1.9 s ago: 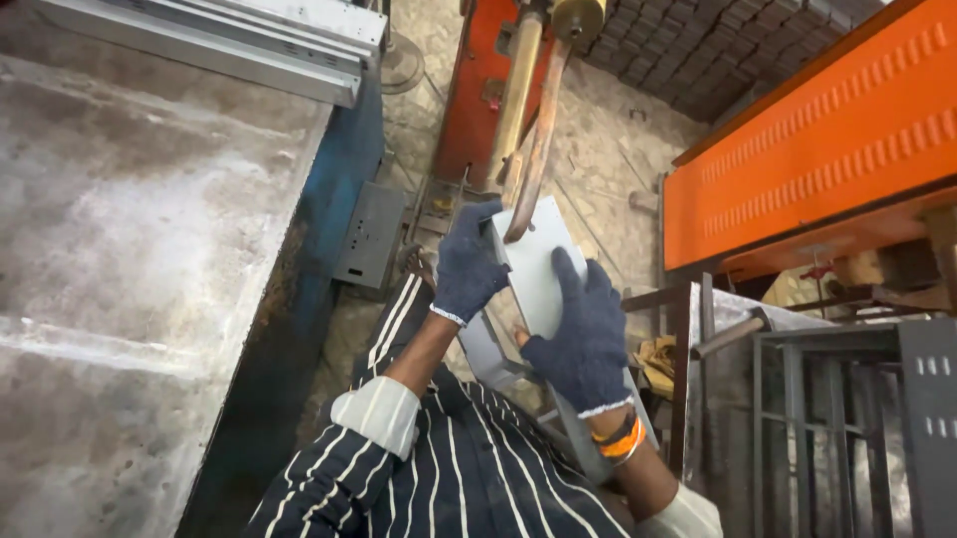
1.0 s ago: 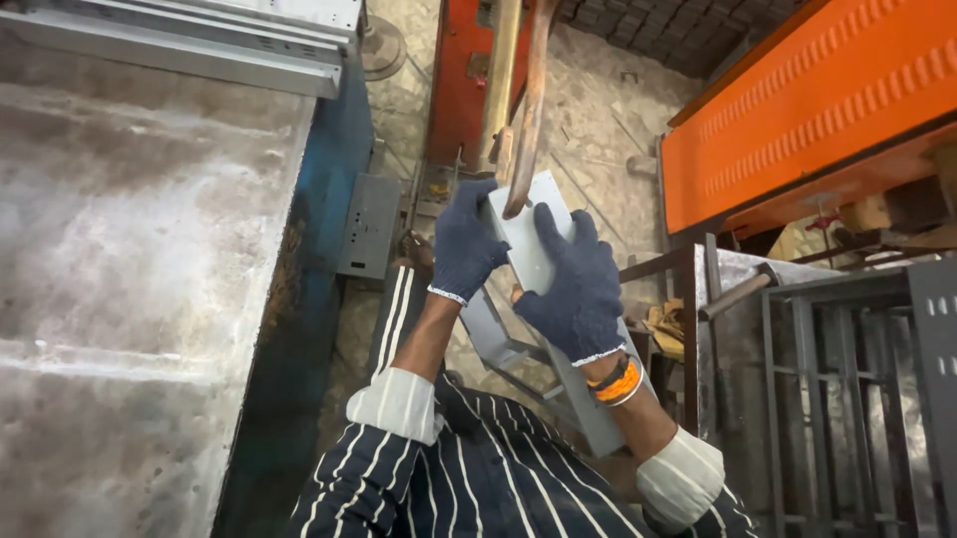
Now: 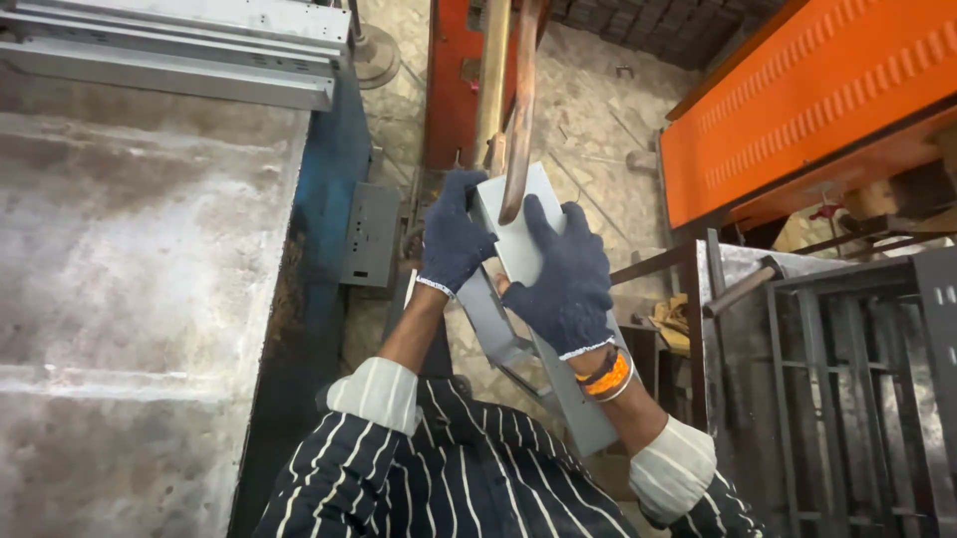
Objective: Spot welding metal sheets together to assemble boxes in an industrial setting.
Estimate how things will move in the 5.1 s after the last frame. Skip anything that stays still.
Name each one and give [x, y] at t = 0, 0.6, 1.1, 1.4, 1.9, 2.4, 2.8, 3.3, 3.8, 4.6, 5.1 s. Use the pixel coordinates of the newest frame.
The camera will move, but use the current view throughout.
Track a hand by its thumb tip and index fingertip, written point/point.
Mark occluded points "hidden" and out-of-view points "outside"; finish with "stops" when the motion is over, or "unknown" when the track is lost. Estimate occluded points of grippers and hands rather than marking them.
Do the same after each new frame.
grey sheet-metal box frame: [538, 309] [540, 303] [567, 320] [592, 294] [596, 282] [597, 273] [581, 310] [536, 329] [535, 332] [581, 288] [572, 292]
small flat metal strip: hidden hidden [484, 235] [499, 249] [502, 250] [501, 251] [499, 244] hidden hidden [504, 224] [501, 230]
left hand: [519, 228]/[483, 181] [507, 222]/[480, 173] [515, 244]/[480, 195] [521, 252]/[481, 207] [513, 248]/[481, 212] [517, 250]/[482, 215] [513, 259]/[489, 206] [521, 256]/[500, 200] [524, 256]/[500, 199] [517, 239]/[493, 183] [517, 247]/[493, 189]
right hand: [501, 282]/[532, 201] [502, 281]/[533, 201] [518, 299]/[532, 211] [543, 296]/[538, 216] [551, 291]/[535, 217] [555, 297]/[534, 223] [539, 303]/[539, 221] [518, 309]/[547, 229] [517, 307]/[546, 228] [537, 284]/[538, 206] [532, 286]/[537, 209]

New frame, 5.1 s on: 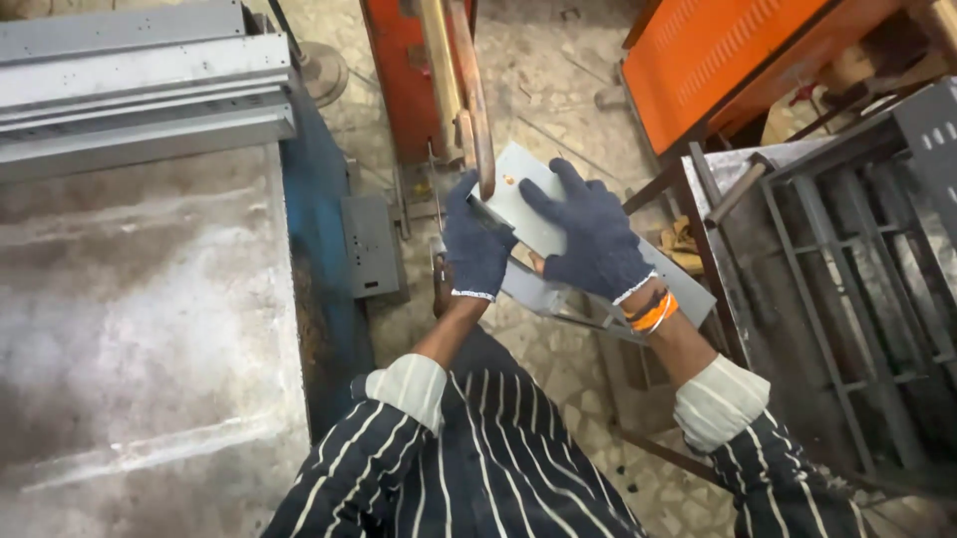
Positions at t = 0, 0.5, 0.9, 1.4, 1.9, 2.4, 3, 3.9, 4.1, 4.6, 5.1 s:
grey sheet-metal box frame: [576, 254] [574, 274] [589, 296] [625, 311] [608, 319] [543, 303] [433, 276] [428, 305] [411, 311] [433, 327] [411, 355]
small flat metal strip: [492, 214] [493, 240] [494, 259] [495, 281] [461, 244] [488, 223] [561, 232] [532, 242] [456, 188] [317, 195] [376, 256]
left hand: [512, 225]/[473, 176] [517, 218]/[481, 174] [529, 276]/[491, 217] [490, 300]/[490, 279] [455, 264]/[459, 275] [476, 244]/[479, 257] [543, 258]/[538, 253] [507, 281]/[509, 259] [409, 244]/[418, 201] [276, 223]/[294, 232] [361, 273]/[372, 295]
right hand: [536, 258]/[521, 184] [534, 270]/[532, 191] [550, 302]/[552, 223] [569, 328]/[571, 248] [669, 359]/[743, 262] [720, 339]/[743, 241] [522, 293]/[523, 282] [492, 310]/[490, 298] [482, 318]/[494, 294] [487, 331]/[496, 304] [504, 339]/[501, 318]

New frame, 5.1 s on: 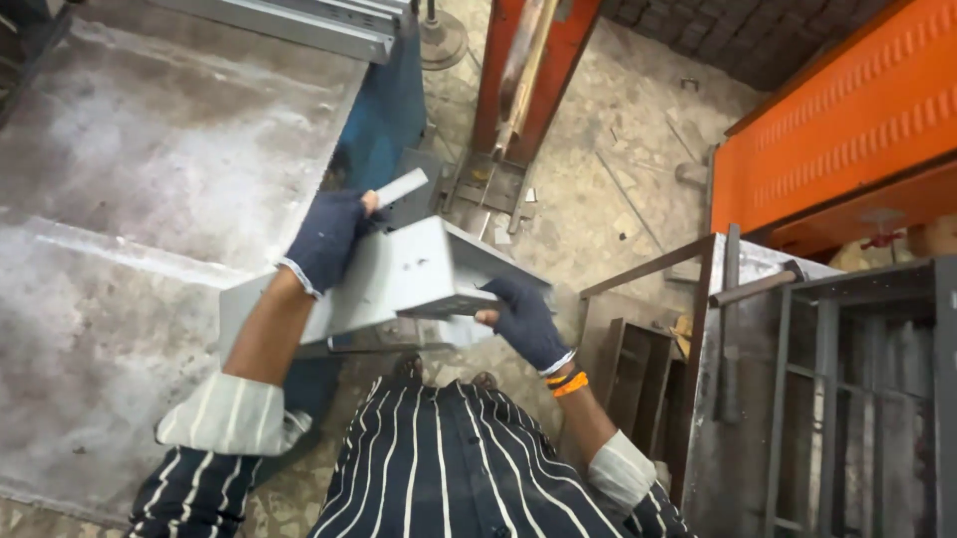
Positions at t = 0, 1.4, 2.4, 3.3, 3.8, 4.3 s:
grey sheet-metal box frame: [386, 291] [446, 226] [420, 257] [435, 269] stops
small flat metal strip: [396, 190] [464, 109] [463, 237] [562, 201] [563, 209] [558, 197]
left hand: [376, 198]/[377, 223] [441, 117]/[453, 144] [435, 233]/[443, 224] [479, 193]/[477, 154] stops
right hand: [475, 318]/[482, 300] [497, 216]/[544, 157] [464, 240]/[470, 229] [561, 211]/[559, 189] [558, 209]/[560, 190] [556, 187]/[543, 174]

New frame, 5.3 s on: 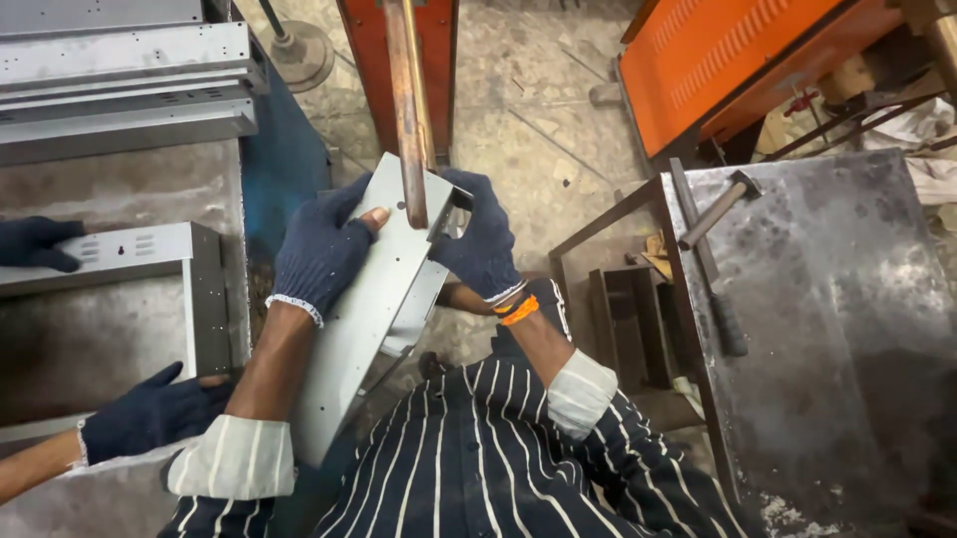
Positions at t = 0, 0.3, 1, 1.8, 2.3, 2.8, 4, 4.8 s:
grey sheet-metal box frame: [371, 306] [366, 309] [361, 308] [349, 302] [341, 296] [337, 298] [338, 302] [296, 291]
left hand: [383, 213]/[372, 178] [376, 221]/[365, 188] [373, 225]/[364, 188] [384, 202]/[362, 198] [391, 203]/[367, 198] [389, 203]/[367, 201] [387, 203]/[373, 204] [381, 187]/[364, 193]
right hand: [411, 235]/[448, 174] [408, 245]/[443, 183] [424, 255]/[443, 194] [441, 210]/[439, 197] [441, 208]/[438, 196] [406, 260]/[441, 199] [412, 260]/[448, 200] [420, 272]/[438, 215]

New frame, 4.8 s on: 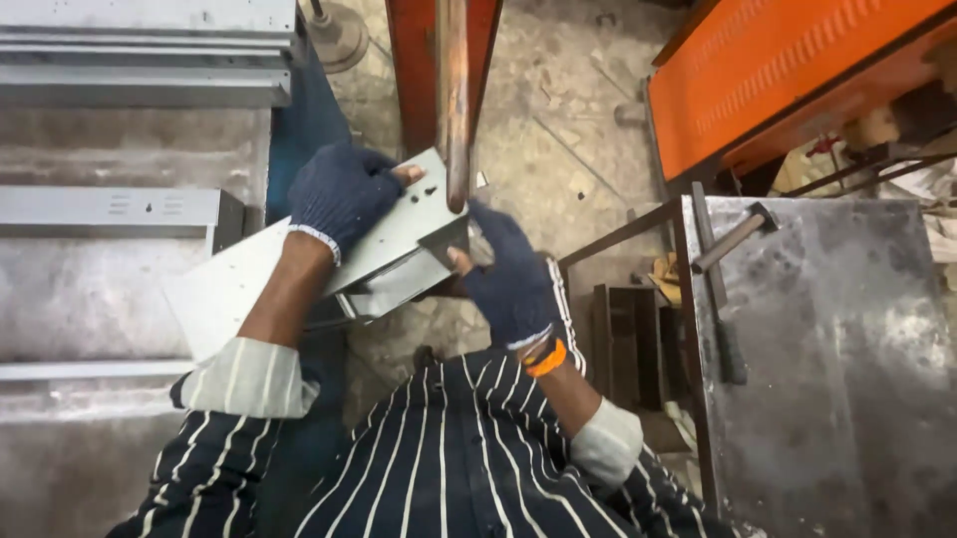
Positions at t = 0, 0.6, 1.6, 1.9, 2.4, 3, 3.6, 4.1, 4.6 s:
grey sheet-metal box frame: [321, 262] [332, 254] [448, 380] [551, 408] [681, 393] [854, 439] outside outside outside
small flat metal strip: hidden [479, 234] [560, 279] [622, 350] [643, 283] [669, 204] [734, 308] [771, 312] [783, 316]
left hand: [416, 169]/[397, 174] [432, 166]/[400, 175] [520, 284]/[513, 245] [619, 361]/[605, 347] [690, 268]/[670, 260] [690, 218]/[681, 210] [749, 317]/[742, 317] [786, 320]/[772, 319] [802, 325]/[787, 325]
right hand: [446, 257]/[470, 203] [464, 261]/[477, 207] [586, 287]/[588, 276] [657, 377]/[651, 361] [644, 422]/[652, 422] [807, 388]/[820, 412] outside [929, 344]/outside outside

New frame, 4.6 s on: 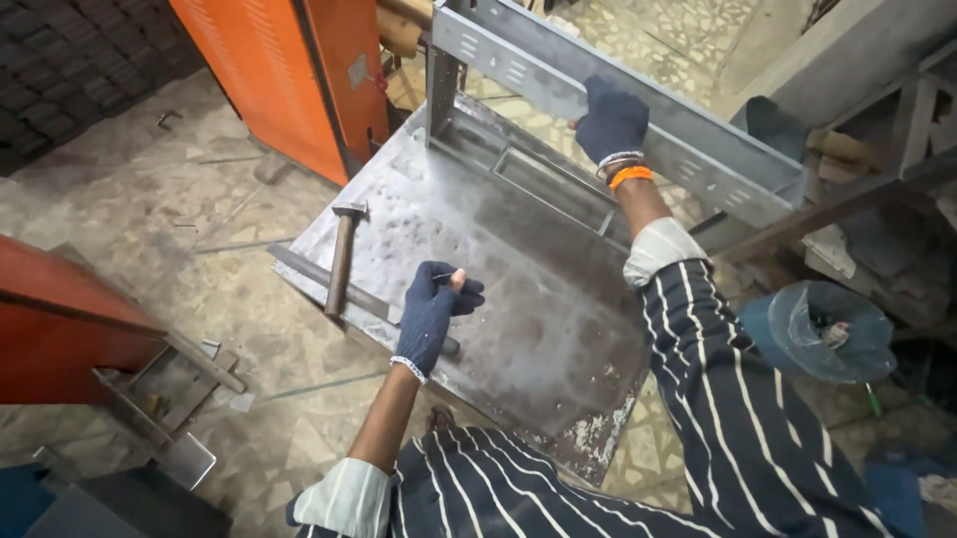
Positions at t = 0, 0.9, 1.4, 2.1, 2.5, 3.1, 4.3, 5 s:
grey sheet-metal box frame: [591, 138] [595, 127] [606, 136] [510, 146] stops
small flat metal strip: [446, 276] [443, 276] [405, 259] [294, 375] outside outside [305, 456] [319, 531]
left hand: [460, 272]/[459, 274] [457, 272]/[454, 272] [421, 255]/[418, 254] [307, 365]/[305, 368] outside outside [309, 454]/[300, 445] [325, 503]/[335, 489]
right hand: [570, 120]/[588, 91] [570, 111]/[589, 78] [557, 121]/[564, 71] [337, 325]/[313, 291] [224, 504]/[176, 502] outside [294, 388]/[273, 401] [280, 447]/[261, 445]

